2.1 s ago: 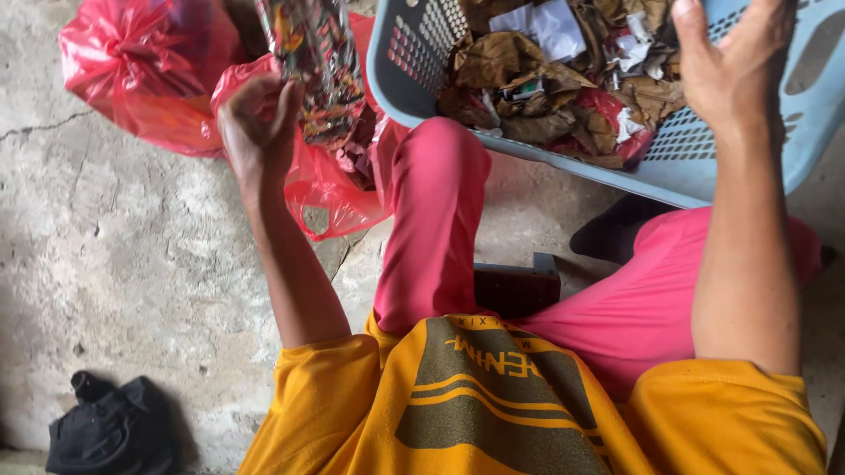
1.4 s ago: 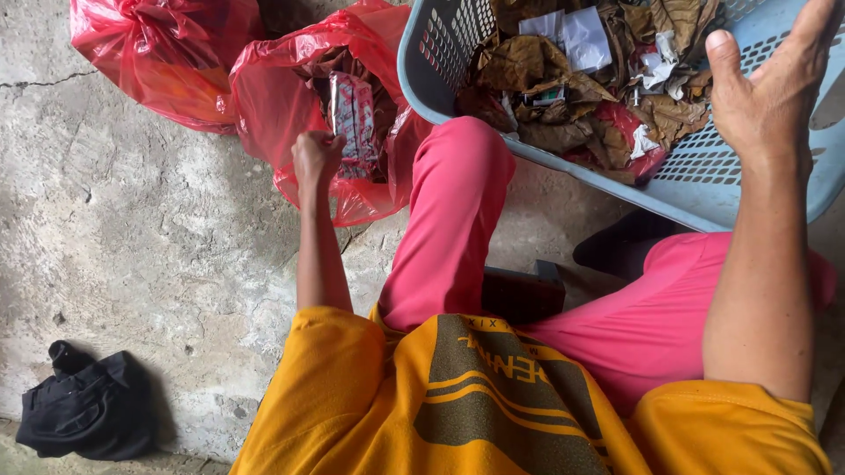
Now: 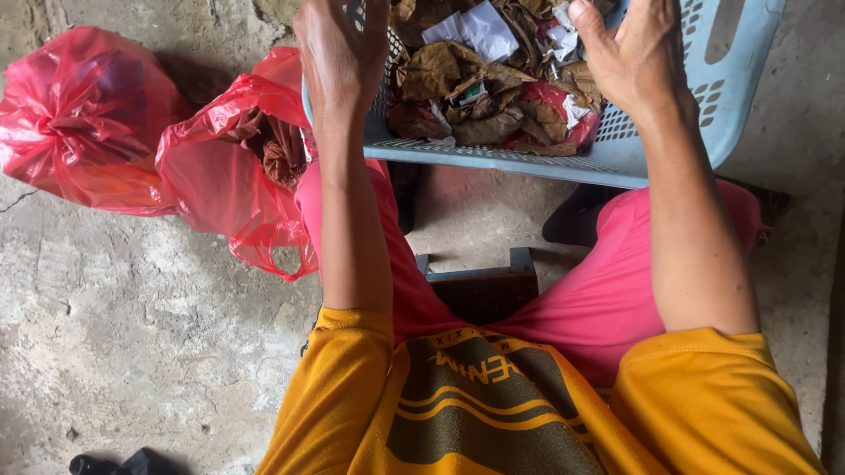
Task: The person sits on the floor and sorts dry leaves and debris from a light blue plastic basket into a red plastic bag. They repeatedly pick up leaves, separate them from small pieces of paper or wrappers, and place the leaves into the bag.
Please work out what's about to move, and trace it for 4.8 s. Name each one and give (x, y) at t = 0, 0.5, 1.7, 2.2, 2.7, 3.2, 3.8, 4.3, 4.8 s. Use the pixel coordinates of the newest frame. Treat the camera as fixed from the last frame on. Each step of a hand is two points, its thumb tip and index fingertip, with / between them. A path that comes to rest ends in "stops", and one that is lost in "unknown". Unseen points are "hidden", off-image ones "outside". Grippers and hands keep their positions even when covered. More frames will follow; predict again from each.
glossy brown dry leaf: hidden hidden hidden hidden hidden (443, 100) outside outside outside
left hand: outside (392, 4)/outside (379, 0)/outside (374, 0)/outside (380, 12)/outside (394, 14)/outside (436, 5)/outside (490, 1)/outside (494, 6)/(487, 5)
right hand: (582, 6)/outside (566, 21)/outside (505, 64)/(519, 5) (443, 107)/(436, 110) (435, 141)/(444, 142) (448, 110)/(442, 116) (520, 61)/(513, 19) (499, 67)/(493, 16) (486, 85)/(488, 32)

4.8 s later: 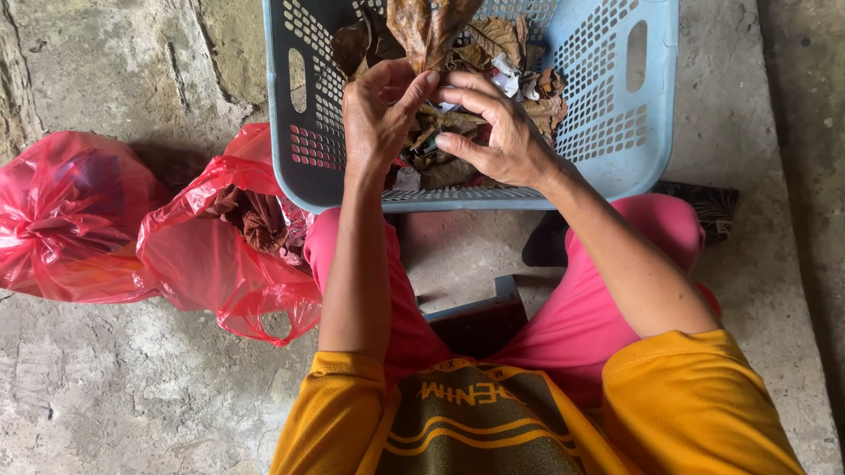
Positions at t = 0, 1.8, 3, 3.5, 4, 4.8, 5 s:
glossy brown dry leaf: (429, 26) (257, 238) hidden hidden hidden hidden hidden
left hand: (434, 74)/(428, 72) (268, 258)/(266, 255) (237, 104)/(238, 93) (325, 55)/(333, 62) (340, 58)/(334, 51) (373, 69)/(348, 42) (374, 77)/(349, 47)

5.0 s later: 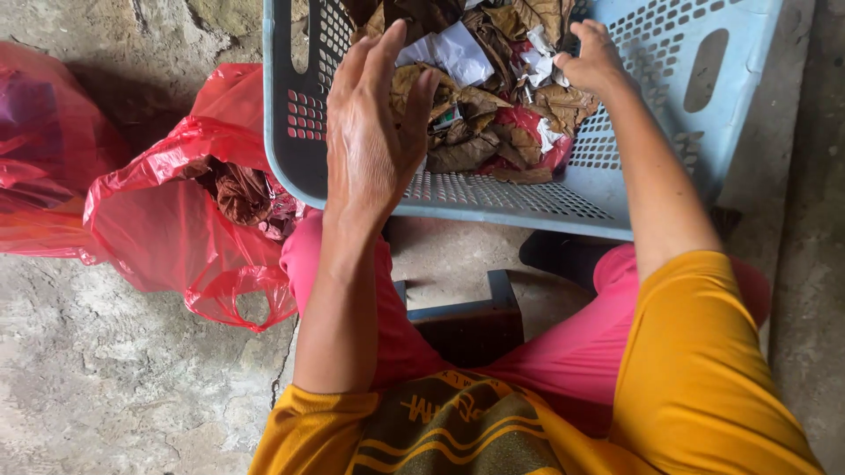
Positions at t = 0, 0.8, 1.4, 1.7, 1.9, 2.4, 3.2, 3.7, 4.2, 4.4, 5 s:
long curled tan leaf: (544, 17) (537, 25) (545, 10) outside (531, 1) (483, 33) (460, 56) (476, 107) (508, 86) (507, 71) (500, 106)
crumpled white paper scrap: (537, 51) (536, 44) (551, 40) (566, 30) (559, 57) (541, 110) (546, 133) (601, 206) (513, 138) (547, 170) (547, 170)
left hand: (426, 72)/(399, 25) (409, 96)/(376, 41) (425, 93)/(395, 47) (427, 87)/(400, 46) (430, 84)/(403, 42) (504, 124)/(492, 115) (495, 96)/(497, 96) (473, 73)/(470, 66) (445, 95)/(433, 51) (436, 88)/(418, 42) (432, 95)/(439, 89)
right hand: (557, 58)/(574, 23) (528, 62)/(548, 43) (546, 53)/(568, 31) (570, 51)/(585, 13) (576, 77)/(584, 28) (535, 126)/(546, 74) (522, 142)/(534, 89) (521, 148)/(524, 105) (538, 140)/(542, 94) (552, 132)/(557, 89) (570, 123)/(573, 84)

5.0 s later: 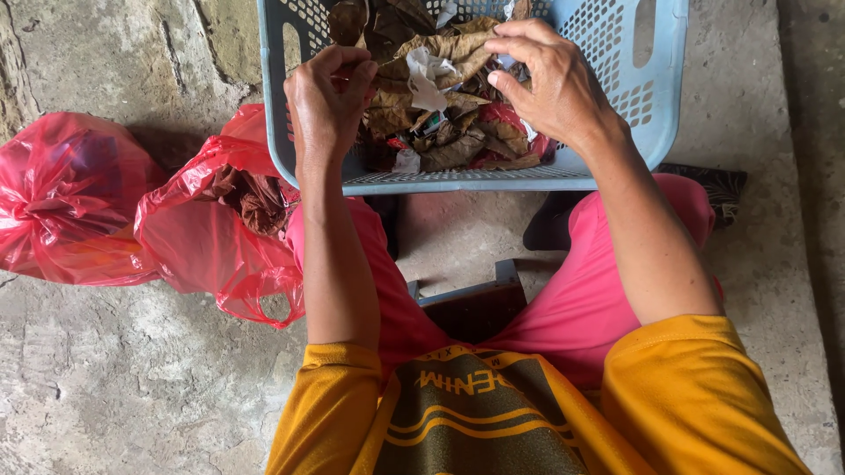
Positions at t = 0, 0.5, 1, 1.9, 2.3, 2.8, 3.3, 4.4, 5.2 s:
long curled tan leaf: (422, 63) (404, 52) (295, 111) (224, 250) (226, 220) (230, 224) stops
crumpled white paper scrap: (426, 77) (399, 74) (270, 141) (217, 237) hidden hidden hidden hidden hidden
left hand: (368, 65)/(374, 60) (347, 68)/(351, 65) (237, 145)/(239, 143) (204, 262)/(210, 258) (209, 213)/(185, 225) (189, 142)/(159, 135) unknown
right hand: (494, 75)/(488, 42) (521, 34)/outside (528, 34)/outside (518, 57)/outside (517, 59)/outside (521, 46)/outside (523, 44)/outside (505, 74)/outside (502, 84)/(521, 6)

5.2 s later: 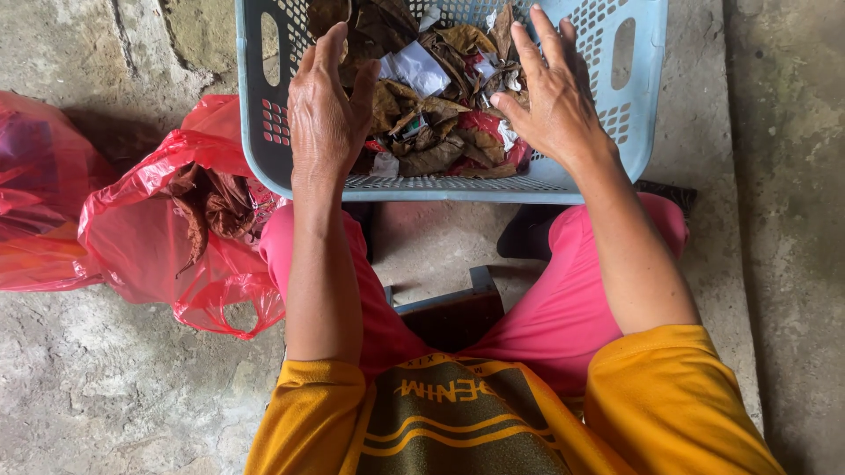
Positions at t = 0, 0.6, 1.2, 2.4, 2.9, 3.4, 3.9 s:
small brown leaf piece: hidden hidden (514, 99) (518, 94) (509, 116) (477, 153) (461, 148)
left hand: (370, 63)/(341, 25) (392, 57)/(358, 19) (402, 72)/(374, 27) (415, 89)/(394, 55) (445, 114)/(439, 78) (472, 161)/(475, 141) (455, 157)/(449, 155)
right hand: (497, 99)/(520, 24) (507, 68)/outside (536, 86)/(524, 69) (530, 103)/(534, 111) (522, 136)/(522, 113) (501, 176)/(494, 164) (488, 186)/(476, 162)

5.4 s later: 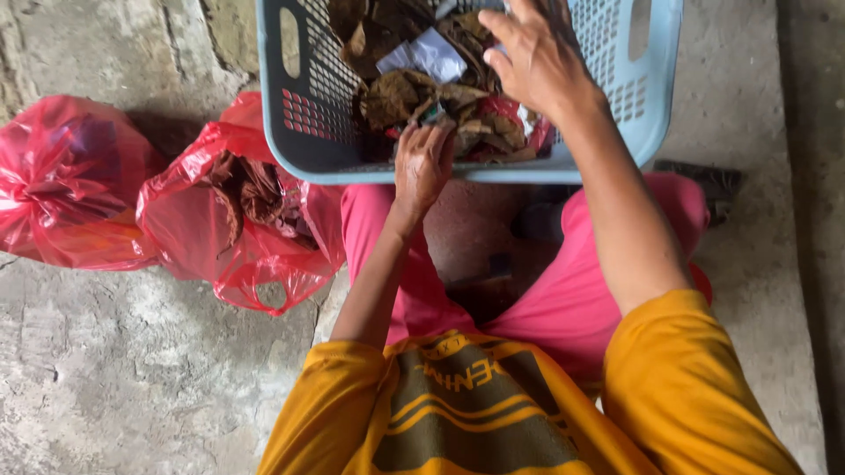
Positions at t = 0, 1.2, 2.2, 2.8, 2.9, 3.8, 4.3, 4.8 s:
left hand: (453, 134)/(454, 123) (246, 190)/(232, 177) (413, 61)/(411, 45) (425, 89)/(428, 73) (426, 90)/(429, 75) (419, 118)/(428, 101) stops
right hand: (490, 56)/(487, 14) (504, 36)/outside (518, 42)/outside (525, 53)/(527, 4) (523, 56)/(525, 6) (514, 83)/(509, 42) (519, 92)/(519, 45) (514, 85)/(516, 46)

